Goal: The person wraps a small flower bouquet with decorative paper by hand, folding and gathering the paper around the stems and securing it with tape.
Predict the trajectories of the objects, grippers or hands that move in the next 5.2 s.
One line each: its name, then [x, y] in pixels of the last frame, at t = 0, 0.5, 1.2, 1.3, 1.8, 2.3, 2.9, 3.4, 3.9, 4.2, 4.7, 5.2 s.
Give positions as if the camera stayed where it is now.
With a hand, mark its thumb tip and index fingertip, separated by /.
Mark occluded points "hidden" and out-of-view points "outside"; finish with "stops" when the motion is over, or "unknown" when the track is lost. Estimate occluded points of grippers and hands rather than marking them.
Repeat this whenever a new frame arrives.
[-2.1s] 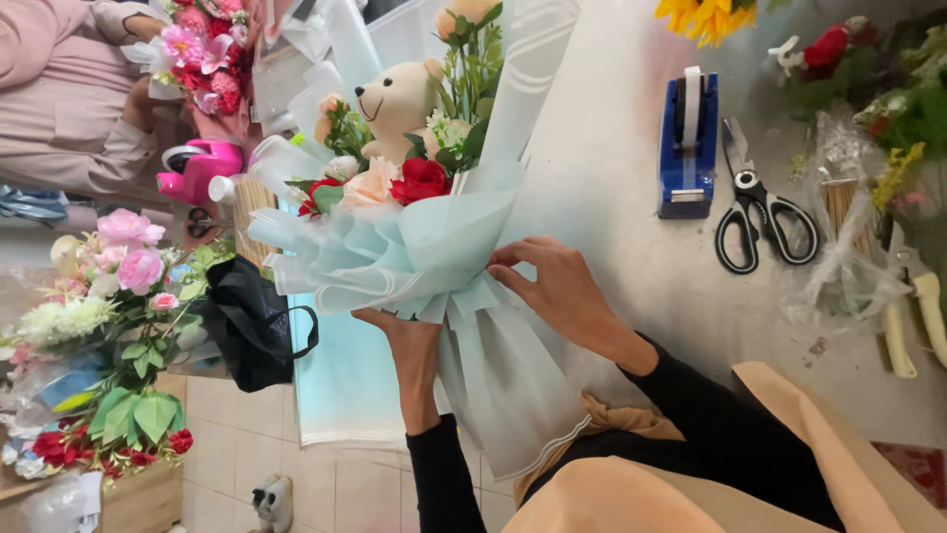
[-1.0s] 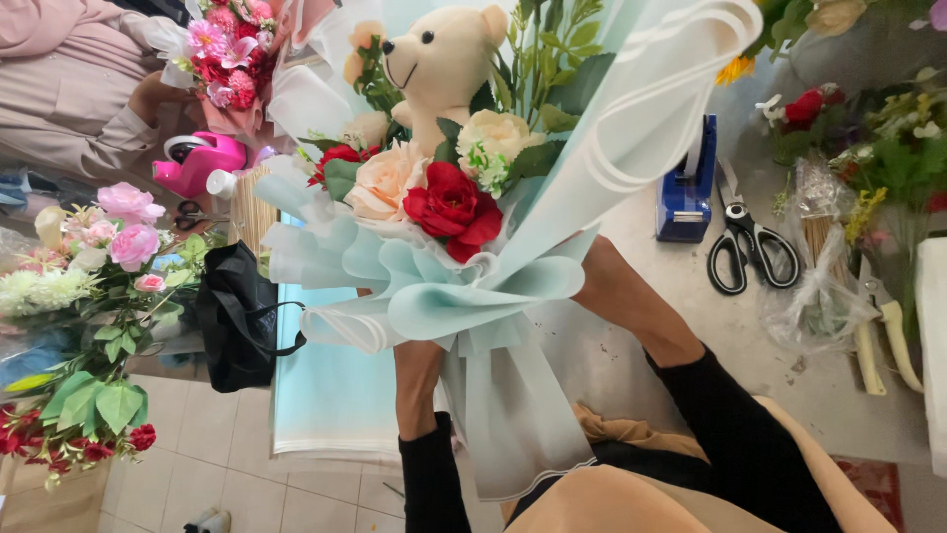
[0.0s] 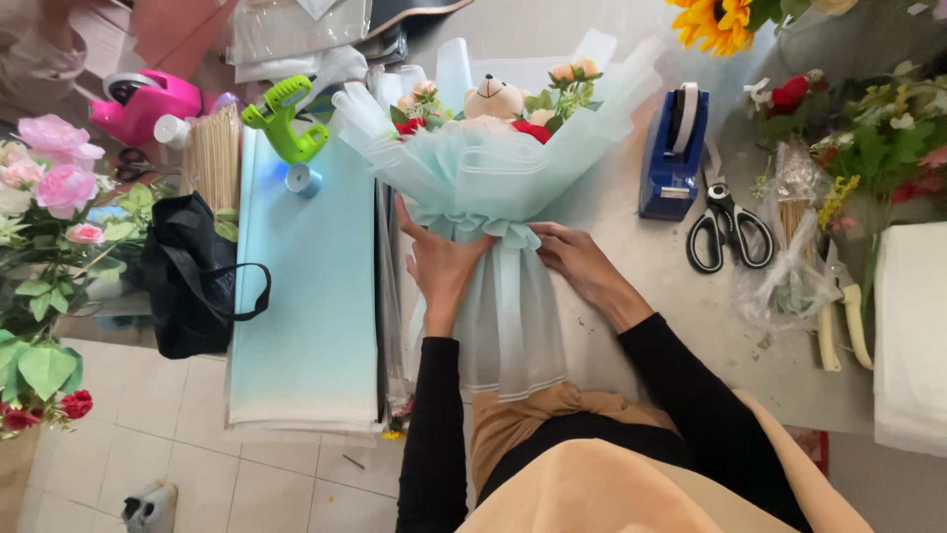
left hand: [501, 232]/[395, 205] [510, 241]/[407, 212] [510, 240]/[409, 198] [510, 239]/[408, 196] [514, 233]/[413, 192] [514, 234]/[408, 195] stops
right hand: [537, 244]/[522, 234] [544, 267]/[560, 253] [521, 225]/[530, 222] [527, 239]/[540, 228] [538, 224]/[550, 222] [511, 241]/[531, 223] [503, 240]/[522, 223] [506, 221]/[527, 223] [517, 257]/[533, 251] [505, 259]/[511, 240] [508, 251]/[506, 237] [548, 239]/[534, 228]

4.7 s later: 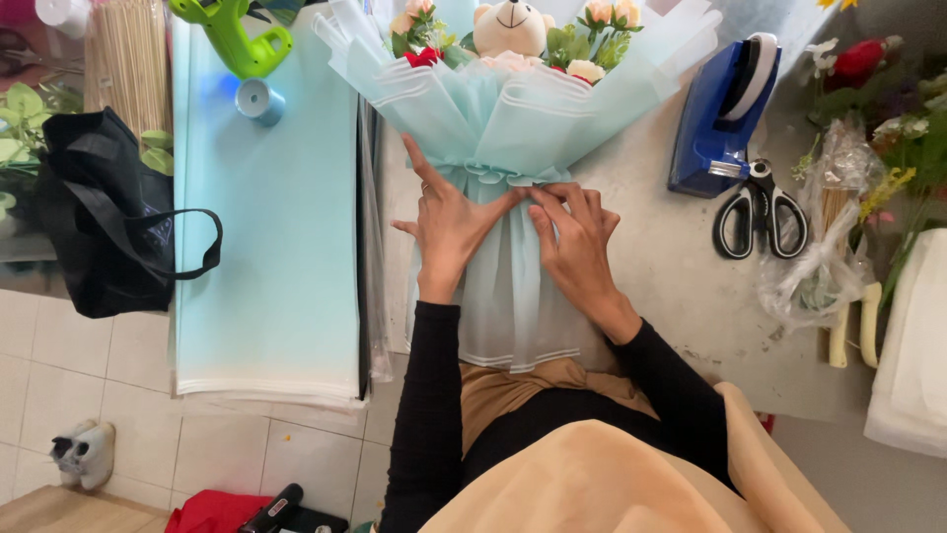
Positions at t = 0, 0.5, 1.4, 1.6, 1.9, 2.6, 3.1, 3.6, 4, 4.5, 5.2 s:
teddy bear flower bouquet in light blue wrap: [503, 141] [507, 141] [502, 136] [505, 136] [507, 135] [504, 137] [496, 137] [493, 134] [490, 130] stops
left hand: [531, 193]/[405, 143] [532, 194]/[410, 142] [529, 192]/[408, 140] [530, 190]/[408, 140] [531, 193]/[408, 142] [521, 199]/[456, 161] [518, 202]/[480, 202] [512, 201]/[516, 202] [509, 214]/[516, 194] stops
right hand: [532, 218]/[528, 199] [590, 211]/[573, 195] [731, 182]/[732, 197] [719, 202]/[727, 208] [654, 228]/[662, 217] [555, 150]/[572, 143] [528, 180]/[547, 163] [527, 164]/[549, 141] [525, 165]/[546, 143] [541, 190]/[559, 174] [541, 205]/[561, 187]

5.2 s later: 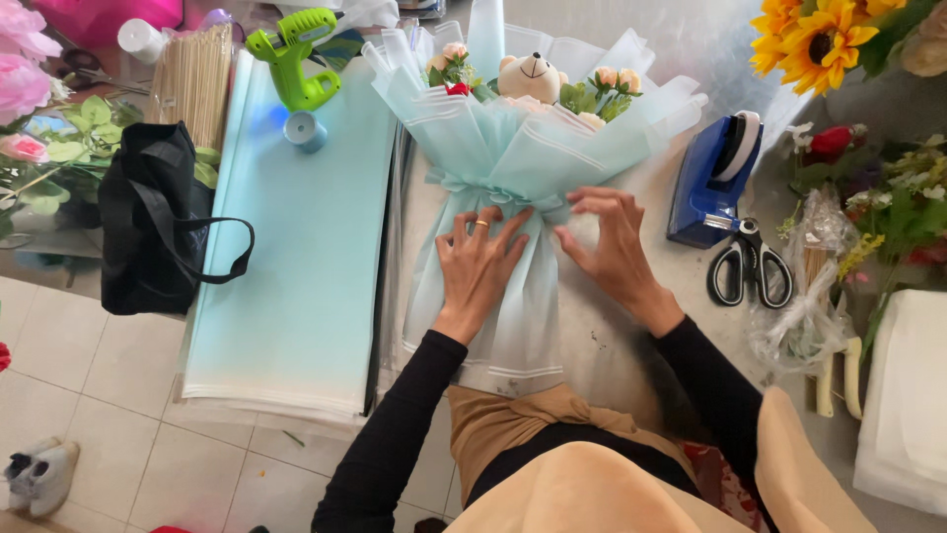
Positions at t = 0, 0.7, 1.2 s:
right hand: [557, 237]/[576, 221] [542, 229]/[559, 211] [539, 223]/[556, 212]

